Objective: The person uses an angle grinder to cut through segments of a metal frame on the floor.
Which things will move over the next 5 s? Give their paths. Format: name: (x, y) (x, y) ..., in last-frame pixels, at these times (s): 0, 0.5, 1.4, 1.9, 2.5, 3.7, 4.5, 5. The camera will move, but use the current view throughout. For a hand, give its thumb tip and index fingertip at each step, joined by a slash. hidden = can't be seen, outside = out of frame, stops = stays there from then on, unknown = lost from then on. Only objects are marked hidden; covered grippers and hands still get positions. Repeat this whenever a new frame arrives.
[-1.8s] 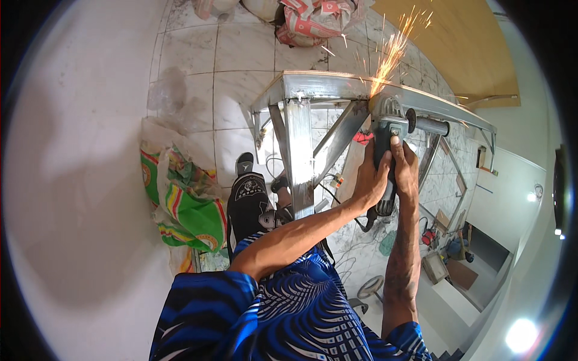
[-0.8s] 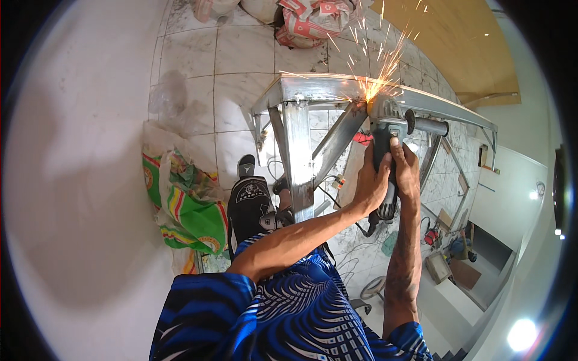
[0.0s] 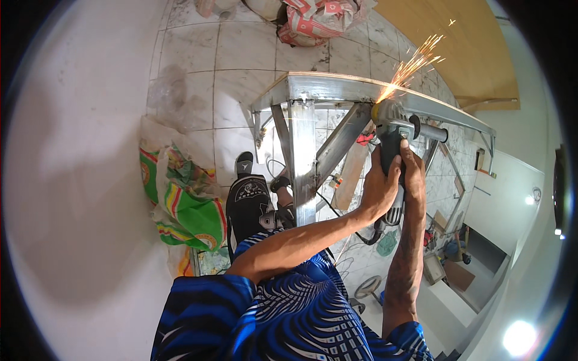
gray and dark green angle grinder: (392, 149) (395, 150) (396, 148) (394, 148) (393, 147) (391, 147) (390, 156) (378, 188)
left hand: (397, 158)/(379, 144) (401, 160)/(379, 146) (400, 156)/(385, 141) (395, 156)/(387, 141) (395, 158)/(385, 140) (393, 157)/(380, 138) (392, 163)/(381, 147) (380, 203)/(370, 179)
right hand: (405, 139)/(391, 153) (407, 141)/(392, 151) (405, 138)/(400, 156) (401, 139)/(398, 151) (401, 140)/(396, 154) (401, 139)/(395, 155) (403, 149)/(389, 158) (394, 191)/(372, 187)

